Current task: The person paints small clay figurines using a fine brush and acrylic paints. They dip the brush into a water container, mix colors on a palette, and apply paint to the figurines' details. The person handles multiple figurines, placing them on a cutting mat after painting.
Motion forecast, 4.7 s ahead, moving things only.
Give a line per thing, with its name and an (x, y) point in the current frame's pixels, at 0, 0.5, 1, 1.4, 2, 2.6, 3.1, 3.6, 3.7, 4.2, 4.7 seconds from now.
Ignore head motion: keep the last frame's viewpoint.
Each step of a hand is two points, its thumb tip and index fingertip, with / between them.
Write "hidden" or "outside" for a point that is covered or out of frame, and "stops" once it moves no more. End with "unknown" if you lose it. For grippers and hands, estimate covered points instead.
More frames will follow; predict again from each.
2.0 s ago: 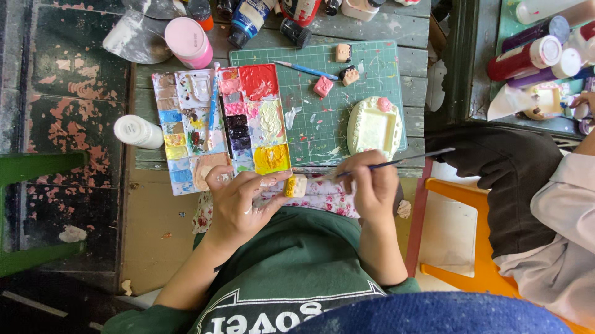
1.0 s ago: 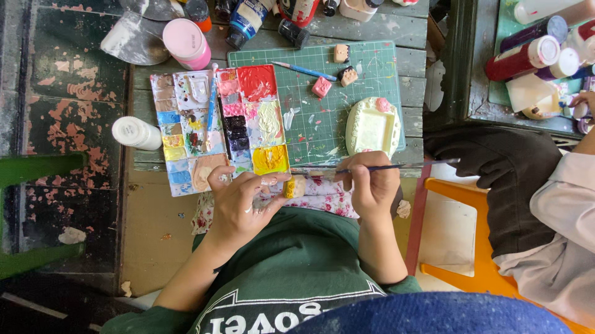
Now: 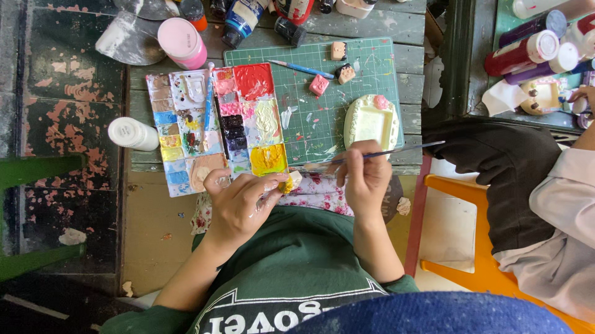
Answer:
flat paintbrush with dark blue handle: (370, 155) (364, 176) (363, 177) (371, 171) (371, 158) (375, 179) (381, 166) (352, 170) (353, 164) (360, 143) (401, 146)
left hand: (278, 189)/(270, 182) (278, 188)/(265, 180) (278, 187)/(267, 179) (280, 185)/(268, 174) (288, 188)/(259, 165) (284, 189)/(253, 164) (284, 189)/(252, 162) (280, 196)/(258, 163) (280, 196)/(260, 164) (284, 200)/(263, 171) (283, 182)/(263, 160)
right hand: (354, 152)/(348, 157) (345, 168)/(340, 171) (344, 169)/(340, 171) (356, 163)/(350, 166) (358, 154)/(351, 159) (352, 174)/(347, 173) (361, 165)/(354, 168) (346, 165)/(340, 171) (344, 161)/(338, 166) (355, 139)/(344, 149) (398, 138)/(385, 143)

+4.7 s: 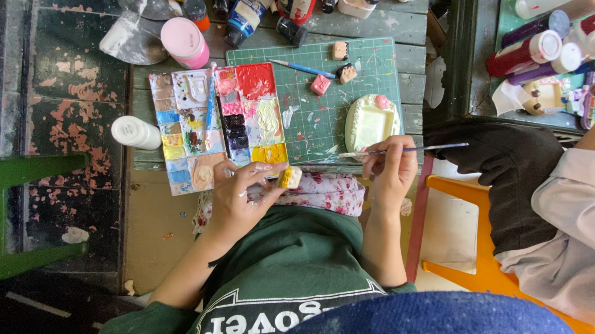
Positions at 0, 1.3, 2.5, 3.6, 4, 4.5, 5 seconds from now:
yellow-haired cube figurine: (290, 177) (372, 51) stops
flat paintbrush with dark blue handle: (403, 150) (463, 122) (446, 79) (445, 72) (457, 85) (453, 83) (434, 81)
left hand: (285, 186)/(266, 165) (355, 64)/(374, 24) (252, 51)/(246, 43) (286, 109)/(286, 102) (289, 105)/(284, 95) (271, 100)/(281, 83) (302, 100)/(291, 73)
right hand: (400, 143)/(387, 147) (459, 115)/(448, 119) (435, 68)/(431, 69) (458, 62)/(440, 61) (463, 74)/(456, 77) (463, 78)/(457, 80) (437, 80)/(430, 78)

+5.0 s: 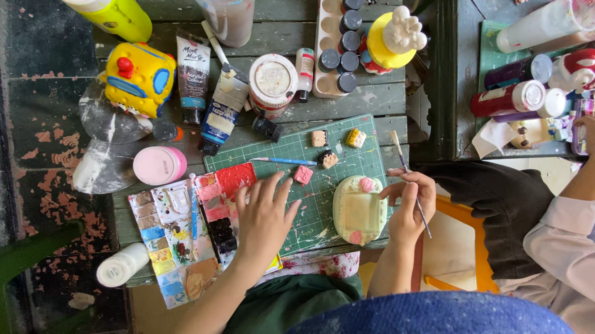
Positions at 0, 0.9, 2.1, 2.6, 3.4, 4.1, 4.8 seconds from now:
flat paintbrush with dark blue handle: (411, 184) (435, 198) (431, 212) (433, 230) (428, 124) outside hidden
pink cube figurine: (303, 174) (302, 181) (305, 224) (298, 221) stops
left hand: (298, 203)/(286, 182) (299, 194)/(298, 172) (303, 237)/(296, 215) (259, 257)/(257, 250) (232, 241)/(218, 235) (186, 272)/(173, 277) (196, 279)/(189, 276)
right hand: (414, 184)/(407, 179) (439, 197)/(434, 193) (434, 212)/(430, 207) (434, 226)/(432, 222) (421, 118)/(427, 121) outside unknown

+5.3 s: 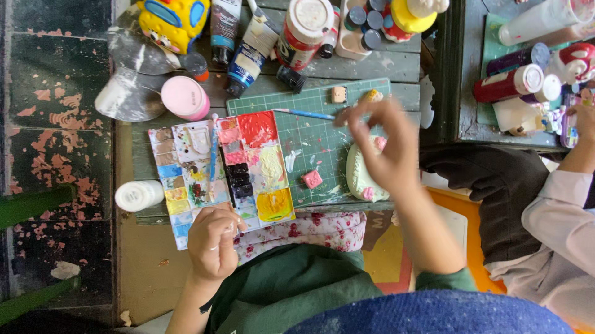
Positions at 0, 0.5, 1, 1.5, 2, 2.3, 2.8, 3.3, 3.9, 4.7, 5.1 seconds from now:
left hand: (230, 222)/(232, 224) (225, 214)/(196, 170) (252, 215)/(270, 193) (246, 205)/(275, 202) (234, 197)/(268, 168) (223, 180)/(240, 173) (120, 159)/(117, 168) (143, 159)/(144, 152) (191, 150)/(193, 140) (216, 129)/(207, 125) (170, 142)/(162, 144)
right hand: (349, 124)/(350, 121) (233, 280)/(224, 220) (238, 272)/(237, 238) (245, 259)/(257, 247) (251, 248)/(265, 233) (265, 234)/(277, 227) (393, 123)/(398, 118) (362, 124)/(359, 119) (375, 144)/(373, 138) (402, 130)/(405, 119) (400, 87)/(389, 77)

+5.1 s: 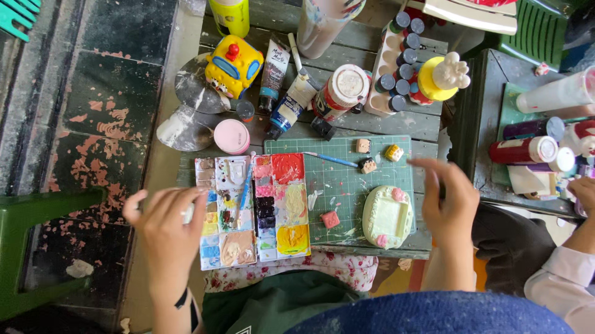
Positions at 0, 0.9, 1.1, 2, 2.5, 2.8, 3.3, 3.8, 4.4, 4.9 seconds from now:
fine detail paintbrush: hidden outside outside outside outside outside (400, 14) (427, 33) (335, 200) (323, 182)
left hand: (208, 193)/(200, 194) (184, 193)/(180, 180) (181, 194)/(178, 183) (185, 189)/(182, 180) (178, 190)/(188, 188) (179, 190)/(189, 189) (178, 189)/(190, 190) (181, 188)/(193, 186) (178, 188)/(192, 187) (170, 192)/(189, 197)
right hand: (426, 169)/(417, 160) outside outside outside outside outside outside/(420, 4) (447, 19)/(438, 32) (336, 203)/(334, 197) (321, 183)/(320, 177)

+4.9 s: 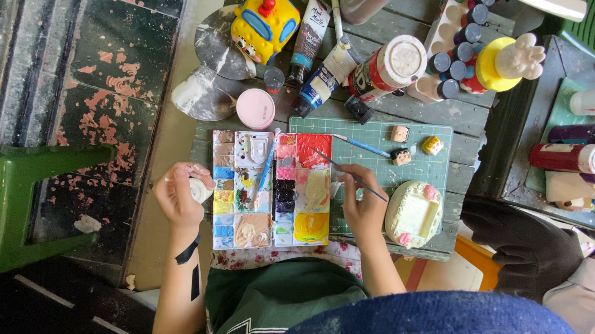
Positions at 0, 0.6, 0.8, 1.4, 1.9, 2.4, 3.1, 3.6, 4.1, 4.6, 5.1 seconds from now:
fine detail paintbrush: (350, 174) (341, 170) (347, 170) (350, 174) (369, 181) (364, 185) (349, 182) (351, 183) (352, 179) stops
left hand: (181, 168)/(201, 175) (179, 170)/(199, 174) (179, 170)/(199, 174) (184, 174)/(199, 175) (203, 176)/(211, 169) (205, 172)/(213, 170) stops
right hand: (347, 175)/(347, 168) (343, 169)/(340, 163) (348, 169)/(345, 163) (350, 173)/(347, 167) (368, 178)/(364, 174) (361, 181)/(355, 176) (349, 181)/(344, 176) (354, 182)/(349, 177) (355, 178)/(349, 174) (352, 175)/(346, 173) (353, 173)/(345, 172)

